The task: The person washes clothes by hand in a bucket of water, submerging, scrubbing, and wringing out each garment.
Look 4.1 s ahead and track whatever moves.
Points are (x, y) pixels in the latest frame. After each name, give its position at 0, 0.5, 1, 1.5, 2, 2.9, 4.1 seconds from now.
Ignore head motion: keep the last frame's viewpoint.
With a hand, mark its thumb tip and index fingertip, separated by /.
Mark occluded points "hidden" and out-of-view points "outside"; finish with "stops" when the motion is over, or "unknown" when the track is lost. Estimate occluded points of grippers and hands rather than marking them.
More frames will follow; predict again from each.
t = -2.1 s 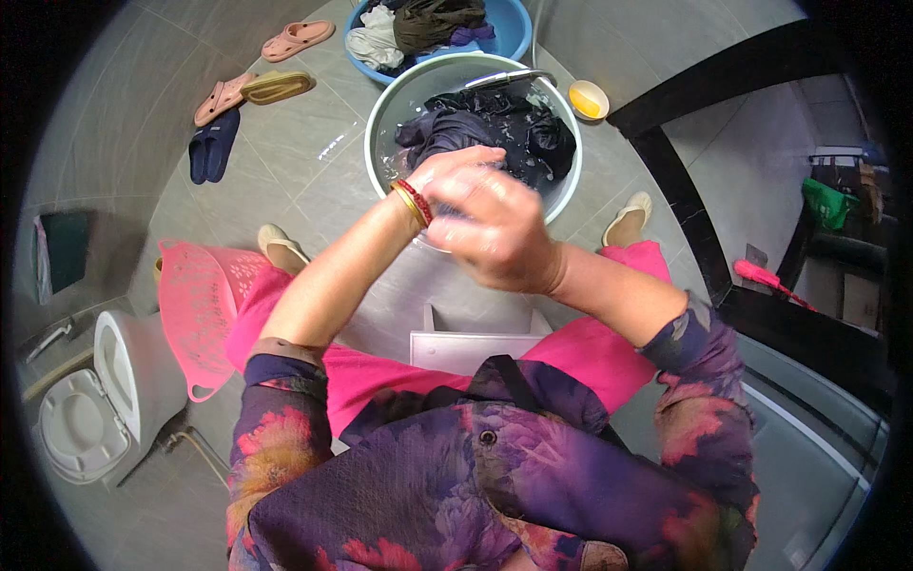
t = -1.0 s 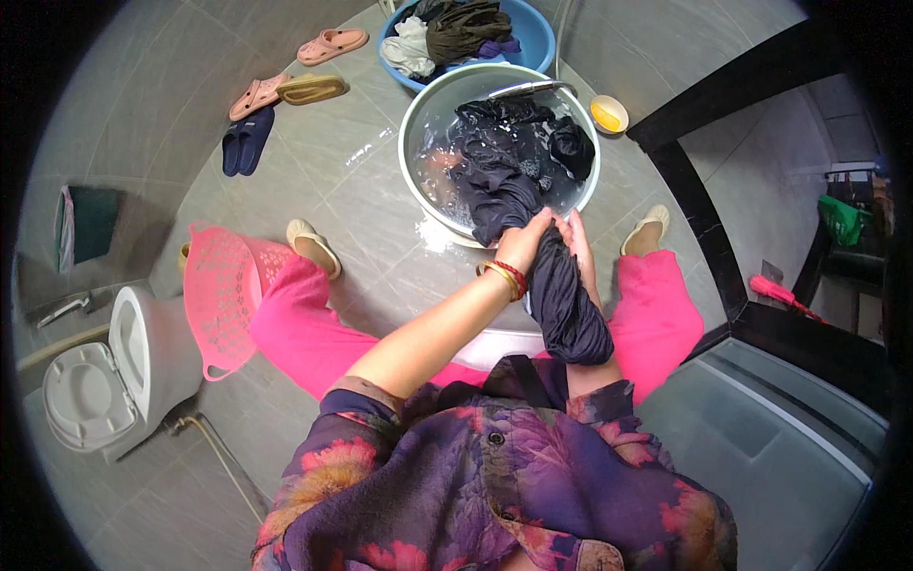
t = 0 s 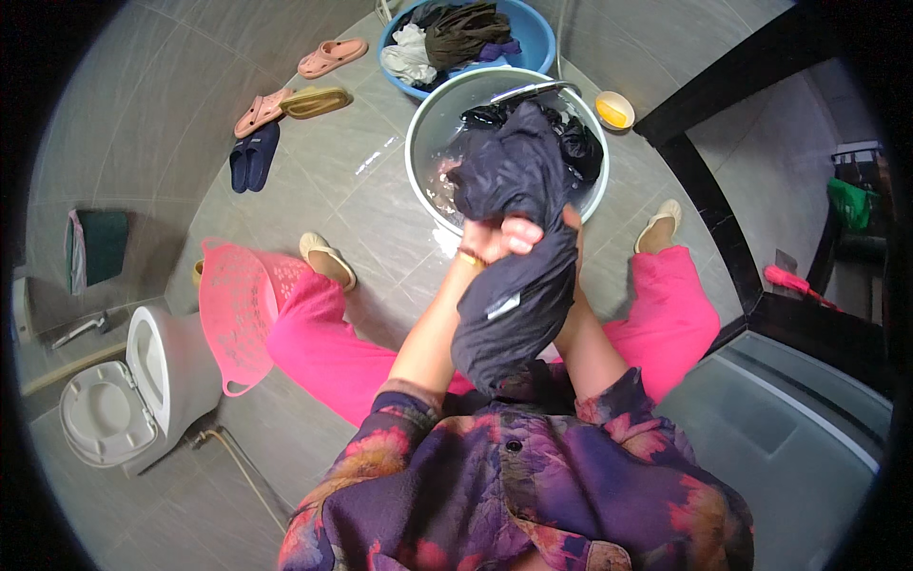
dark gray garment: (525, 236) (507, 201) (543, 209) (558, 214) (548, 198) (523, 201) (467, 44)
left hand: (483, 180)/(533, 194) (509, 167)/(500, 137) (448, 129)/(499, 136) (541, 173)/(531, 151) (537, 166)/(552, 129) (499, 129)/(535, 145) (392, 168)/(400, 168)
right hand: (571, 203)/(532, 223) (494, 243)/(513, 231) (545, 167)/(522, 179) (559, 202)/(542, 196) (514, 222)/(497, 208) (502, 220)/(473, 222) outside

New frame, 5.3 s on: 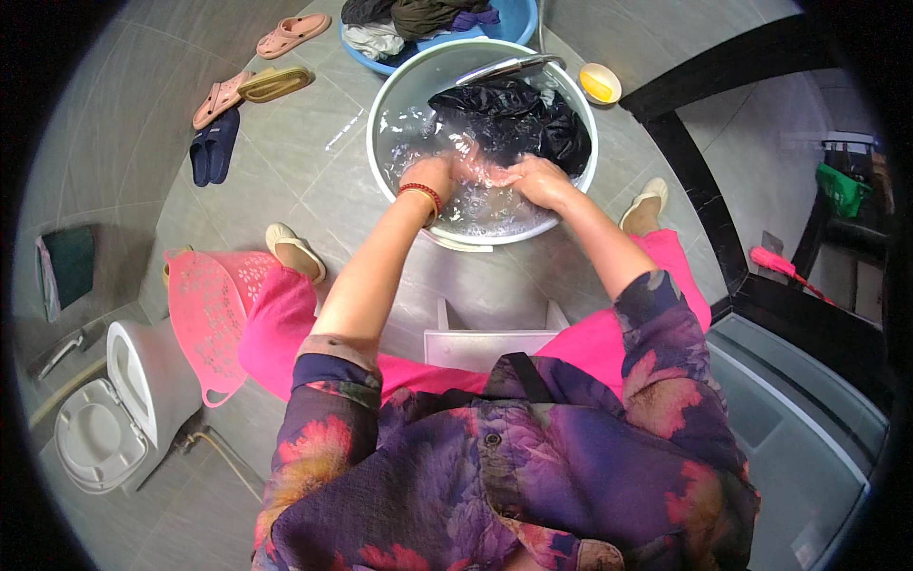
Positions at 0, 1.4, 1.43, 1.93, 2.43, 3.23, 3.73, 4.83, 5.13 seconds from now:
salmon pink garment: (481, 173) (474, 156) (462, 158) (493, 150) (499, 155) (462, 85) (492, 56) (483, 136) (440, 140)
left hand: (452, 175)/(446, 168) (453, 138)/(452, 132) (443, 133)/(442, 127) (443, 131)/(419, 112) (487, 158)/(469, 140) unknown
right hand: (504, 179)/(504, 176) (491, 143)/(497, 133) (489, 143)/(497, 131) (561, 138)/(556, 131) (520, 153)/(539, 138) unknown

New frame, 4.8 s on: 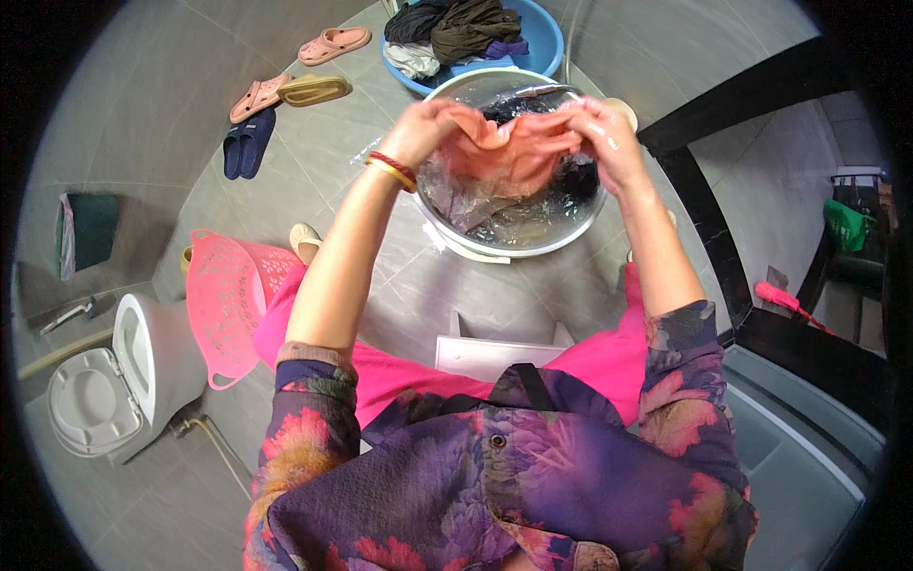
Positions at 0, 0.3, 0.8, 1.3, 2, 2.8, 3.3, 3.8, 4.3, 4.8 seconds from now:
salmon pink garment: (506, 150) (470, 142) (473, 167) (476, 147) (492, 176) (504, 168) (480, 155) (468, 158) (490, 153) (493, 176)
left hand: (461, 122)/(477, 115) (496, 133)/(489, 116) (561, 212)/(536, 214) (426, 94)/(446, 108) (470, 137)/(463, 154) (544, 235)/(560, 200) (433, 129)/(431, 113) (506, 170)/(523, 125) (495, 162)/(494, 125) (562, 212)/(550, 193)
right hand: (570, 117)/(559, 117) (478, 145)/(464, 136) (499, 160)/(495, 140) (550, 128)/(522, 150) (500, 172)/(491, 162) (544, 164)/(501, 146) (539, 122)/(533, 109) (525, 145)/(515, 146) (556, 158)/(542, 170) (537, 146)/(516, 146)

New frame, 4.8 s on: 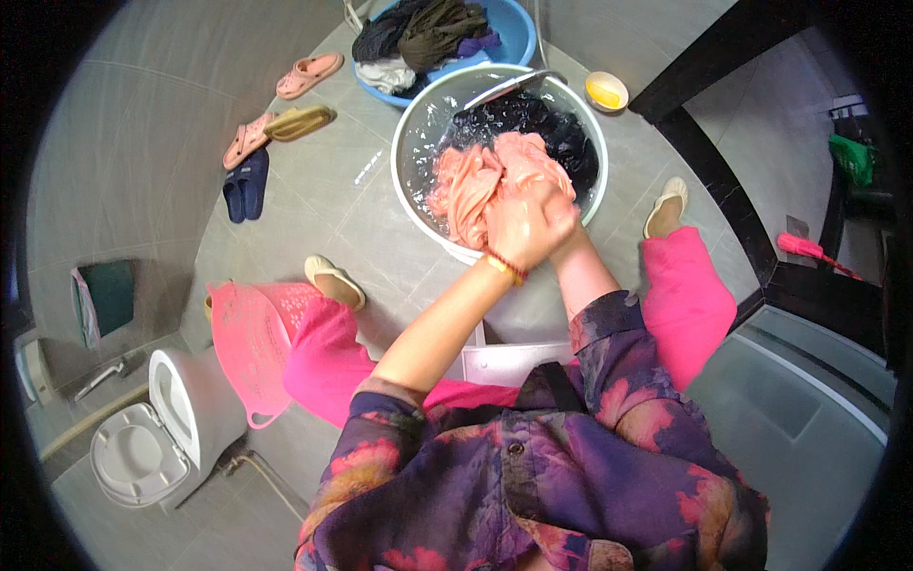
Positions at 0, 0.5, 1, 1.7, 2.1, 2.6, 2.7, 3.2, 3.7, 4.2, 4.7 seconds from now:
salmon pink garment: (492, 183) (501, 171) (457, 178) (486, 171) (477, 183) (514, 114) (486, 93) (498, 101) (466, 134) (479, 89) (496, 202)
left hand: (566, 208)/(552, 190) (482, 145)/(463, 144) (542, 154)/(527, 153) (461, 199)/(449, 169) (486, 213)/(471, 188) (503, 203)/(479, 141) (516, 177)/(482, 94) (494, 129)/(480, 110) (432, 2)/(457, 9) (449, 12)/(476, 13) (517, 226)/(503, 228)
right hand: (531, 144)/(511, 148) (537, 147)/(532, 148) (521, 159)/(512, 157) (539, 128)/(536, 119) (522, 186)/(517, 166) (491, 64)/(469, 36) (464, 3)/outside outside (525, 175)/(490, 207) (567, 122)/(482, 113) (534, 219)/(490, 214)

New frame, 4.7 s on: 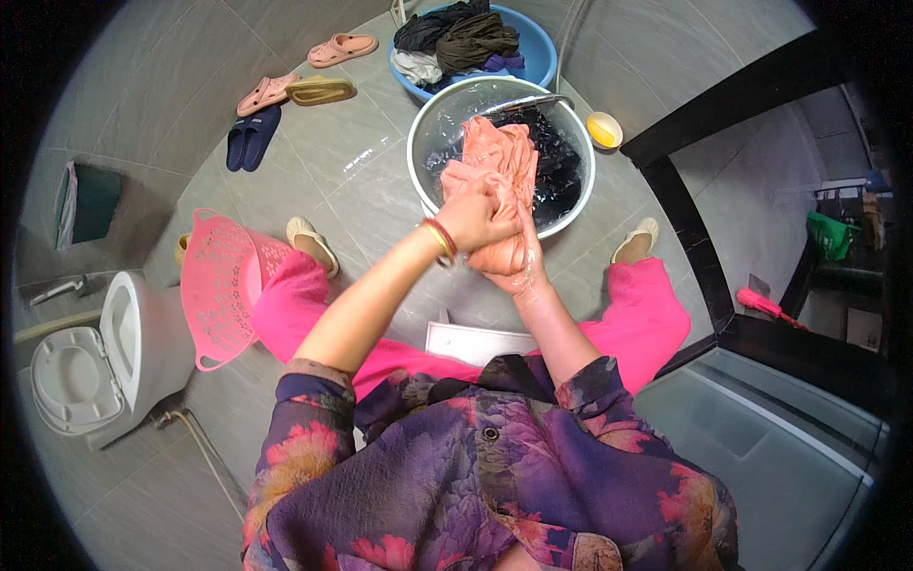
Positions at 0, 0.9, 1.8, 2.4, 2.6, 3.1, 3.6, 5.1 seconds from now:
salmon pink garment: (496, 186) (495, 156) (514, 169) (502, 155) (513, 151) (524, 202) (565, 260) (519, 258)
left hand: (510, 209)/(496, 211) (491, 129)/(502, 125) (496, 147)/(505, 132) (531, 148)/(535, 153) (545, 168)/(530, 148) (511, 154)/(534, 154) (558, 222)/(552, 218) (545, 177)/(513, 154)
right hand: (526, 206)/(488, 195) (521, 195)/(501, 199) (601, 196)/(601, 186) (466, 250)/(467, 241) (466, 260)/(469, 250) (572, 167)/(563, 152) (579, 228)/(563, 218) (508, 215)/(494, 210)

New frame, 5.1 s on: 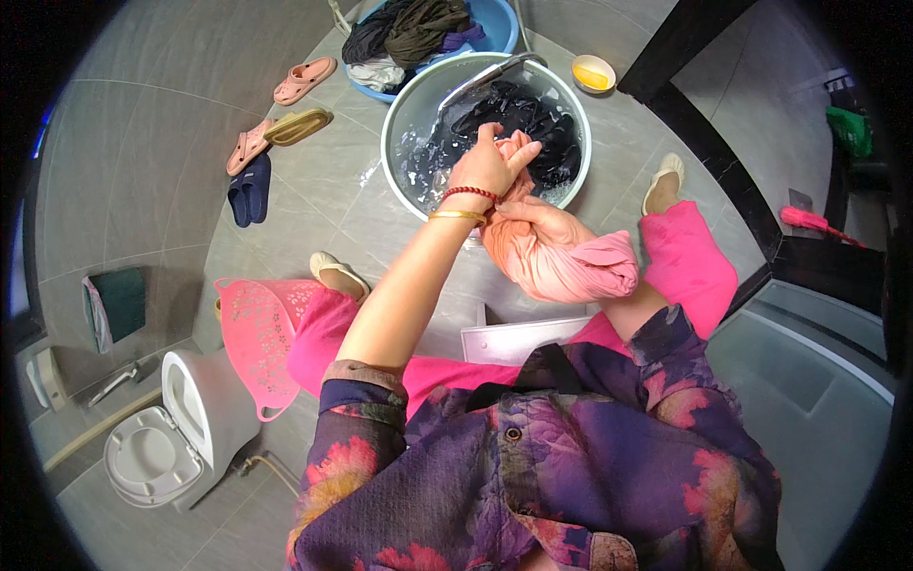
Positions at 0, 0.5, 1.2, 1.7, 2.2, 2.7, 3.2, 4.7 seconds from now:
salmon pink garment: (528, 250) (515, 251) (538, 275) (513, 278) (522, 269) (543, 296) (556, 279) (493, 253)
left hand: (532, 151)/(493, 134) (422, 130)/(515, 97) (543, 178)/(521, 151) (456, 162)/(509, 171) (359, 240)/(468, 131) (522, 166)/(526, 179) (563, 196)/(548, 150) (434, 102)/(434, 80)
right hand: (498, 210)/(483, 207) (518, 210)/(451, 210) (496, 217)/(489, 210) (486, 234)/(446, 247) (512, 220)/(473, 245) (492, 254)/(480, 252) (496, 224)/(491, 232) (480, 306)/(472, 275)

